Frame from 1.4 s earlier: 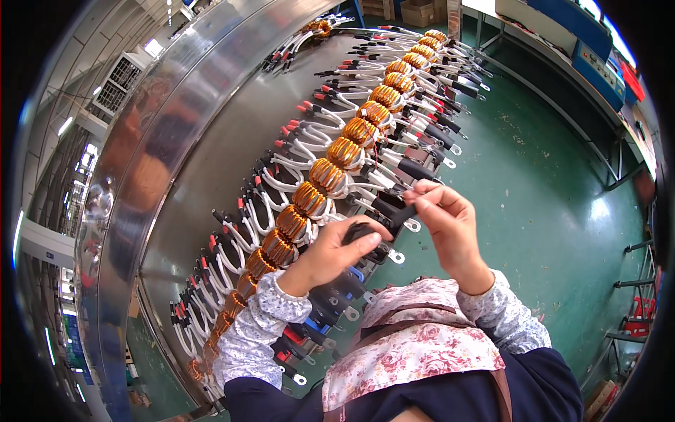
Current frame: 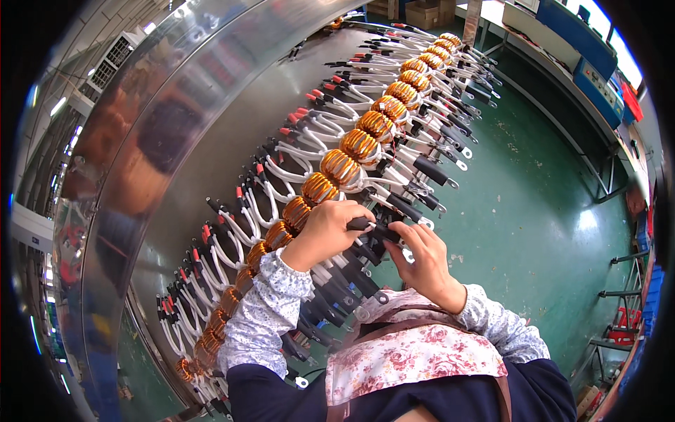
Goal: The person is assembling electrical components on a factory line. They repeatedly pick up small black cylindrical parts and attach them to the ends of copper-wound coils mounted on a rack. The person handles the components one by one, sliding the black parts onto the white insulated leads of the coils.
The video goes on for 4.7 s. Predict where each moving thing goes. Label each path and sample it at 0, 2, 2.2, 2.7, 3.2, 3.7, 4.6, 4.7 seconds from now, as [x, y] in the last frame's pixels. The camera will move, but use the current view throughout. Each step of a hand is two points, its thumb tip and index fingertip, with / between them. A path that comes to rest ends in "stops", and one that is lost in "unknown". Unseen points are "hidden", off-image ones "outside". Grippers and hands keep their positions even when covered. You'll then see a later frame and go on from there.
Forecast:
bunch of black sleeves: [359, 224] [370, 207] [371, 205] [370, 206] [364, 198] [402, 192] [376, 199] [376, 199]
black sleeve: hidden hidden hidden hidden hidden [430, 186] [426, 206] [422, 205]
left hand: [367, 227]/[370, 217] [372, 205]/[378, 198] [373, 205]/[380, 198] [372, 205]/[379, 199] [382, 198]/[380, 196] [413, 168]/[425, 183] [387, 198]/[382, 194] [387, 199]/[383, 195]
right hand: [389, 244]/[393, 225] [412, 224]/[404, 240] [415, 222]/[405, 239] [394, 209]/[386, 230] [396, 209]/[395, 229] [419, 209]/[434, 185] [425, 214]/[416, 235] [424, 215]/[418, 235]

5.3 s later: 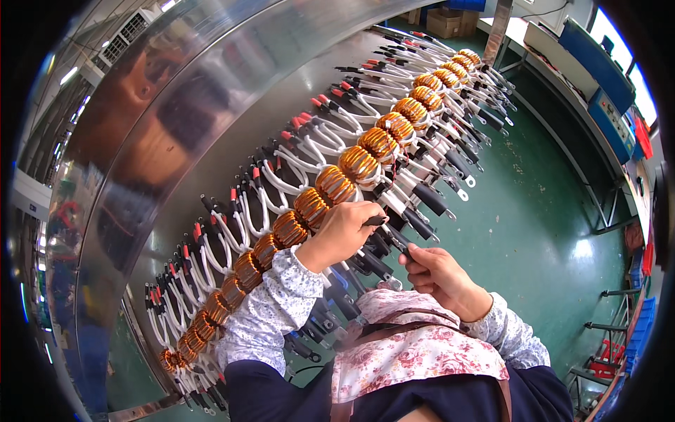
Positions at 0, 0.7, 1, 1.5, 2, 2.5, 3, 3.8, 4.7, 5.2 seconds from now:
bunch of black sleeves: [373, 220] [371, 217] [373, 208] [409, 236] [383, 211] [388, 219] [399, 228] [377, 201] [385, 201] [390, 204]
left hand: [379, 223]/[380, 217] [386, 219]/[381, 215] [384, 202]/[385, 221] [421, 210]/[419, 235] [394, 218]/[392, 201] [390, 222]/[399, 205] [415, 234]/[420, 224] [390, 205]/[387, 198] [396, 208]/[390, 199] [395, 207]/[392, 201]
right hand: [411, 243]/[403, 263] [400, 227]/[395, 245] [411, 232]/[413, 256] [415, 237]/[429, 225] [450, 228]/[440, 228] [425, 241]/[426, 230] [429, 229]/[435, 225] [432, 230]/[417, 247] [434, 223]/[421, 240] [416, 217]/[415, 233]

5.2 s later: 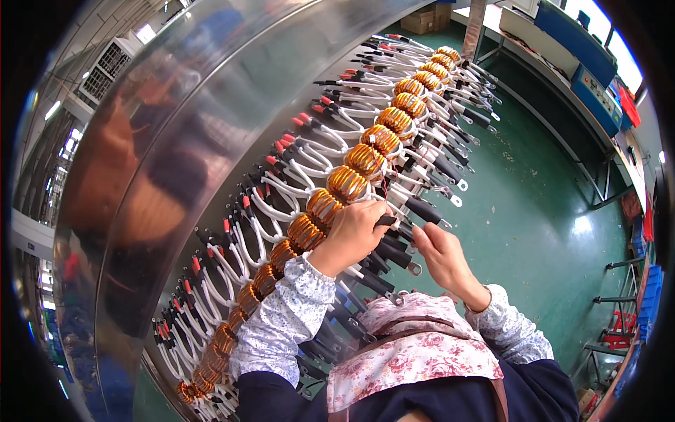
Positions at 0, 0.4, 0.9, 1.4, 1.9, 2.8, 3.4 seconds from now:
bunch of black sleeves: [385, 220] [381, 220] [405, 229] [426, 217] [382, 214] stops
black sleeve: hidden hidden [414, 222] [442, 203] [422, 235] [406, 220] [407, 220]
left hand: [390, 223]/[386, 218] [393, 221]/[387, 216] [403, 192]/[421, 223] [430, 183]/[442, 202] [386, 217]/[388, 205] [389, 214]/[392, 207] [392, 216]/[393, 208]
right hand: [412, 231]/[413, 246] [408, 219]/[400, 235] [423, 225]/[427, 211] [454, 214]/[458, 207] [433, 230]/[427, 253] [413, 212]/[408, 234] [414, 214]/[414, 231]

